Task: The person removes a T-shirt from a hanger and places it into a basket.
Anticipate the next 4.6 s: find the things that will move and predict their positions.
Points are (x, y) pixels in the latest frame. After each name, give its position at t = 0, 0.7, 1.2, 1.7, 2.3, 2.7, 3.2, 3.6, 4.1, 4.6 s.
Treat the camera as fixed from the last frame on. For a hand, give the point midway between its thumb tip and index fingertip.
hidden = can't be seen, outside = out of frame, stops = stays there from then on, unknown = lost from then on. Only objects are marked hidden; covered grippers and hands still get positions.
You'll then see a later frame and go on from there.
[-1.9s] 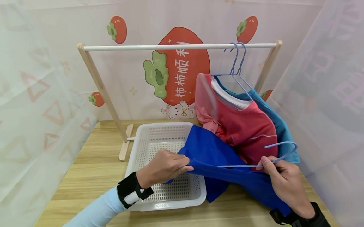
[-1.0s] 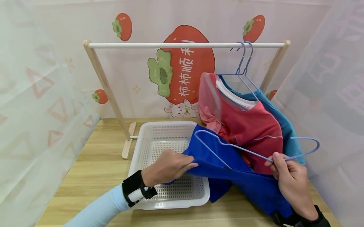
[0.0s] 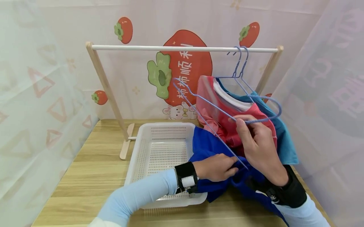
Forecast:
royal blue T-shirt: (230, 180) (222, 170) (222, 170) (222, 170) (222, 170) (222, 170) (222, 170) (219, 170) (221, 170) (227, 171)
blue wire hanger: (231, 124) (219, 94) (223, 101) (217, 91) (213, 81) stops
left hand: (233, 171) (224, 168) (121, 99) (119, 105) (118, 105) (118, 105) (117, 105) (108, 102) (189, 140) (222, 159)
right hand: (233, 120) (219, 90) (222, 97) (218, 86) (215, 76) (218, 75) (220, 163) (220, 173) (223, 171) (227, 162)

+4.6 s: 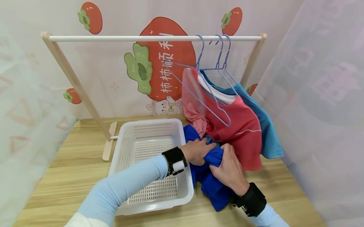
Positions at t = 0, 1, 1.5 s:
royal blue T-shirt: (209, 173) (181, 137) (171, 126)
left hand: (209, 154) (190, 110) (182, 98)
right hand: (213, 157) (184, 110) (186, 93)

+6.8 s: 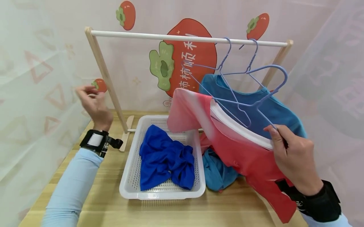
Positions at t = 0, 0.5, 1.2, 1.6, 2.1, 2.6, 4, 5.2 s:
pink and red T-shirt: (233, 148) (232, 161) (229, 162) (229, 161) (230, 161) (226, 161) (211, 148) (220, 160)
blue wire hanger: (254, 111) (231, 127) (235, 145) (250, 145) (263, 149) (242, 140) (192, 93) (221, 70)
left hand: (96, 89) (192, 124) (186, 143) (181, 141) (184, 143) (206, 150) (226, 179) (172, 132)
right hand: (267, 130) (246, 148) (237, 149) (250, 149) (266, 152) (247, 140) (191, 91) (207, 75)

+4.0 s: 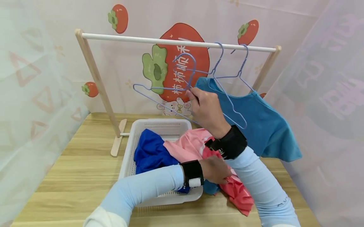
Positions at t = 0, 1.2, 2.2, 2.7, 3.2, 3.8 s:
pink and red T-shirt: (205, 151) (214, 163) (212, 159) (218, 160) (207, 143) (186, 112)
blue wire hanger: (185, 96) (213, 74) (212, 82) stops
left hand: (220, 182) (165, 136) (203, 158) (209, 152) (201, 129) (175, 82)
right hand: (184, 94) (200, 79) (211, 157) (212, 153) (206, 127) (186, 79)

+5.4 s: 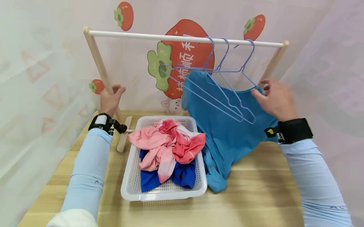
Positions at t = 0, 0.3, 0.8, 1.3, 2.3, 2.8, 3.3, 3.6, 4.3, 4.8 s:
teal T-shirt: (230, 127) (228, 126) (237, 113) (262, 120) (245, 159) (248, 163) (244, 172) (237, 171) (246, 171) (249, 174)
blue wire hanger: (241, 75) (241, 75) (256, 59) (287, 63) (264, 155) (279, 145) (255, 148) (243, 149) (264, 154) (265, 150)
left hand: (117, 86) (113, 88) (110, 88) (110, 88) (107, 85) (159, 106) (205, 148) (206, 153) (201, 154) (214, 160)
right hand: (255, 85) (250, 88) (269, 70) (307, 75) (279, 169) (295, 160) (264, 156) (242, 149) (268, 153) (266, 150)

